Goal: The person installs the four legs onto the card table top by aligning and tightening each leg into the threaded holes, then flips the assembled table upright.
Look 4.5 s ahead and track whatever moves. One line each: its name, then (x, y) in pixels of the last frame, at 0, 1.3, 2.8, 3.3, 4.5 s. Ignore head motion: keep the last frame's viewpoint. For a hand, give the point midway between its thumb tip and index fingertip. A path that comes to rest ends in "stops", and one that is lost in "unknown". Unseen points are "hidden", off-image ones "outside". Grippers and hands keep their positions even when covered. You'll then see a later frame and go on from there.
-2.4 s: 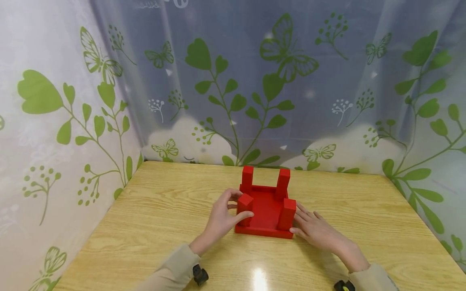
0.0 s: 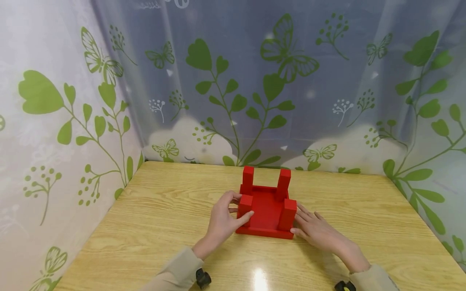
red table leg: (245, 211) (245, 211) (243, 213) (242, 207) (236, 180)
red table top with attached legs: (265, 211) (265, 211) (263, 212) (264, 206) (259, 191)
left hand: (248, 202) (232, 187) (238, 202) (239, 198) (231, 184)
right hand: (287, 216) (291, 191) (286, 206) (286, 201) (285, 188)

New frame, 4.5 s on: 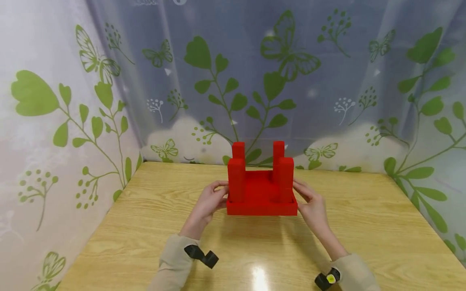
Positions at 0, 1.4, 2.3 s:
red table top with attached legs: (261, 192) (272, 184) (268, 197)
left hand: (231, 185) (241, 178) (240, 189)
right hand: (286, 188) (297, 178) (291, 190)

